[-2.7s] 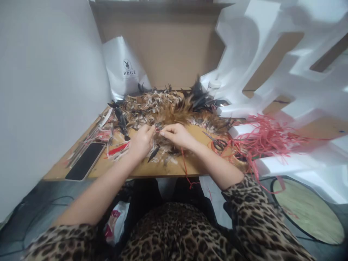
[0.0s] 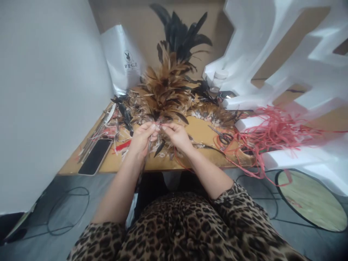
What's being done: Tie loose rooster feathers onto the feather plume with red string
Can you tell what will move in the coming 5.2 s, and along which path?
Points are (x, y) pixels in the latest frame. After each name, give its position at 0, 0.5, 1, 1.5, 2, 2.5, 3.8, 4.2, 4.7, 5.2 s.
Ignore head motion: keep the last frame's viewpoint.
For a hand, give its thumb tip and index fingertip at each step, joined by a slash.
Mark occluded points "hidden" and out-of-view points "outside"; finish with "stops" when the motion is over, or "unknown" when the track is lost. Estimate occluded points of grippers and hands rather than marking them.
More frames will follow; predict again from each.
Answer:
brown and black feather plume on a stick: (166, 81) (167, 89) (169, 91) (177, 90) (174, 89) (173, 90) (160, 94) (164, 92) (166, 95) (166, 98)
red binding string: (175, 152) (176, 157) (177, 159) (180, 160) (182, 159) (181, 157) (182, 148) (183, 147) (183, 149) (181, 152)
small tuft of brown feathers: hidden hidden hidden hidden hidden (210, 115) (208, 111) (205, 105) (170, 114) (168, 116)
left hand: (159, 126)/(157, 126) (160, 128)/(157, 127) (161, 129)/(158, 126) (165, 131)/(165, 126) (172, 127)/(174, 129) (168, 127)/(170, 129) (164, 128)/(163, 130) (167, 127)/(166, 129) (166, 127)/(167, 128) (167, 127)/(169, 130)
right hand: (161, 126)/(159, 128) (164, 132)/(161, 134) (165, 132)/(161, 134) (164, 128)/(162, 130) (172, 128)/(172, 132) (169, 128)/(168, 132) (209, 117)/(210, 115) (201, 112)/(203, 113) (171, 126)/(171, 127) (168, 127)/(170, 128)

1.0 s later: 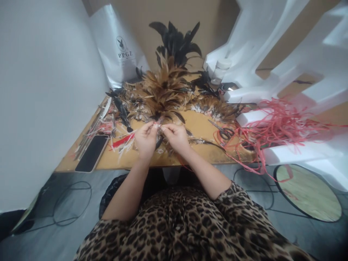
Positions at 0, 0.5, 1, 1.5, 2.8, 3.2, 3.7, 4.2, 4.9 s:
brown and black feather plume on a stick: (166, 83) (175, 82) (171, 81) (170, 82) (156, 86) (160, 85) (163, 87) (162, 91) (163, 91)
red binding string: (175, 156) (178, 157) (180, 157) (179, 154) (180, 145) (181, 144) (181, 146) (179, 149) (180, 149)
small tuft of brown feathers: hidden hidden hidden (210, 109) (209, 105) (205, 99) (166, 109) (164, 112) (165, 113)
left hand: (158, 126)/(155, 122) (163, 128)/(162, 122) (170, 123)/(172, 125) (165, 123)/(168, 125) (161, 124)/(161, 126) (164, 122)/(163, 125) (164, 123)/(165, 124) (164, 123)/(166, 126) (166, 124)/(167, 126)
right hand: (162, 128)/(158, 130) (162, 124)/(159, 126) (169, 124)/(169, 128) (166, 124)/(166, 128) (210, 111)/(210, 109) (201, 107)/(203, 108) (168, 122)/(169, 123) (166, 123)/(167, 123) (166, 124)/(166, 124)

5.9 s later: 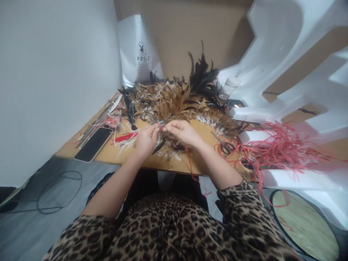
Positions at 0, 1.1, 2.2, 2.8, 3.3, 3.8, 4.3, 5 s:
brown and black feather plume on a stick: (178, 99) (167, 95) (177, 93) (176, 96) (175, 96) (177, 89) (173, 90) (176, 93)
red binding string: (189, 156) (214, 146) (175, 158) hidden hidden (172, 162) (175, 162) (186, 159)
left hand: (160, 130)/(161, 125) (112, 130)/(114, 127) (161, 130)/(159, 129) (160, 133)/(158, 131) (158, 133)/(157, 130) (161, 136)/(160, 129) (163, 131)/(166, 134) (165, 133)/(165, 135)
right hand: (165, 128)/(164, 132) (191, 130)/(192, 128) (162, 133)/(161, 133) (162, 135)/(162, 135) (160, 134)/(160, 136) (161, 133)/(160, 132) (165, 133)/(164, 133) (174, 132)/(174, 134)

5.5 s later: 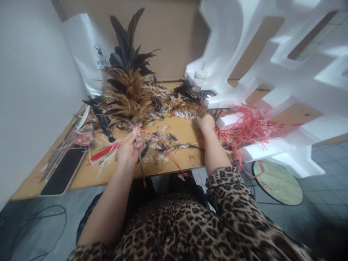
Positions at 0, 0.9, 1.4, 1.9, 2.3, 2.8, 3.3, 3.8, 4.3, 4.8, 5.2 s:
brown and black feather plume on a stick: (129, 91) (138, 79) (138, 80) (138, 79) (137, 80) (137, 82) (141, 84) (138, 83) (152, 92) (160, 119) (150, 124)
red binding string: (166, 146) (170, 152) (164, 148) (162, 148) (161, 148) (161, 152) (162, 152) (162, 154) (166, 153) (176, 140) (178, 119)
small tuft of brown feathers: (200, 115) (145, 112) (137, 114) (135, 115) (132, 116) (131, 118) (133, 118) (131, 117) hidden hidden hidden
left hand: (138, 130)/(138, 132) (145, 120)/(145, 122) (142, 123)/(144, 123) (141, 125)/(142, 121) (143, 128)/(143, 125) (141, 128)/(141, 126) (141, 127)/(144, 127) (138, 126)/(140, 128) (132, 126)/(137, 124) (133, 132)/(138, 123) (112, 134)/(121, 128)
right hand: (197, 118)/(201, 120) (147, 122)/(150, 123) (139, 123)/(146, 123) (139, 122)/(143, 124) (136, 121)/(143, 127) (138, 123)/(140, 122) (137, 124)/(141, 123) (138, 123)/(138, 126) (135, 129)/(134, 134) (136, 116)/(137, 116) (152, 106)/(155, 107)

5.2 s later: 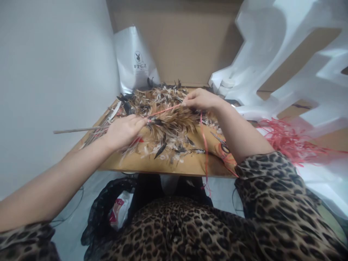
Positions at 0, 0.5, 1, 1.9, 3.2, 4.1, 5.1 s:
brown and black feather plume on a stick: (174, 123) (173, 99) (177, 78) (181, 96) (180, 94) (171, 94) (168, 81)
red binding string: (202, 123) (191, 132) (180, 140) (183, 159) (184, 157) (191, 156) (186, 138)
small tuft of brown feathers: hidden hidden hidden hidden (230, 127) (230, 127) (222, 121)
left hand: (142, 127)/(149, 123) (133, 120)/(133, 124) (162, 111)/(160, 112) (162, 126)/(162, 125) (167, 128)/(169, 129) (168, 127)/(168, 126) (168, 114)/(165, 114)

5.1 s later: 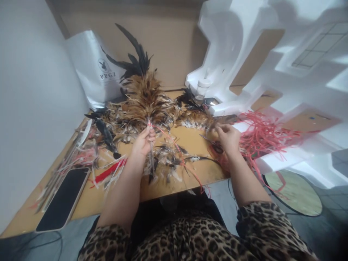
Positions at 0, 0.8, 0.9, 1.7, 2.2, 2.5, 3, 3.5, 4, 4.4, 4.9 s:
brown and black feather plume on a stick: (145, 91) (152, 94) (153, 94) (155, 93) (157, 92) (157, 91) (156, 91) (171, 87) (186, 119) (174, 130) (138, 79)
red binding string: (178, 150) (183, 163) (183, 163) (183, 162) (183, 155) (182, 153) (183, 154) (194, 172) (208, 157) (205, 137) (230, 149)
small tuft of brown feathers: (212, 126) (155, 118) (156, 118) (157, 117) (157, 118) (158, 117) (156, 117) hidden hidden hidden hidden
left hand: (152, 127)/(149, 128) (151, 125)/(154, 129) (152, 125)/(155, 129) (158, 130)/(158, 130) (159, 130)/(159, 131) (159, 130)/(159, 132) (160, 130)/(159, 132) (156, 128)/(157, 125) (156, 141)/(159, 129) (142, 142)/(149, 135) (104, 146)/(104, 146)
right hand: (216, 127)/(215, 127) (157, 128)/(157, 129) (157, 128)/(157, 129) (156, 127)/(161, 129) (156, 128)/(162, 129) (157, 127)/(163, 129) (158, 125)/(162, 126) (161, 133)/(158, 137) (168, 126)/(168, 126) (172, 118)/(175, 118) (207, 124)/(207, 128)

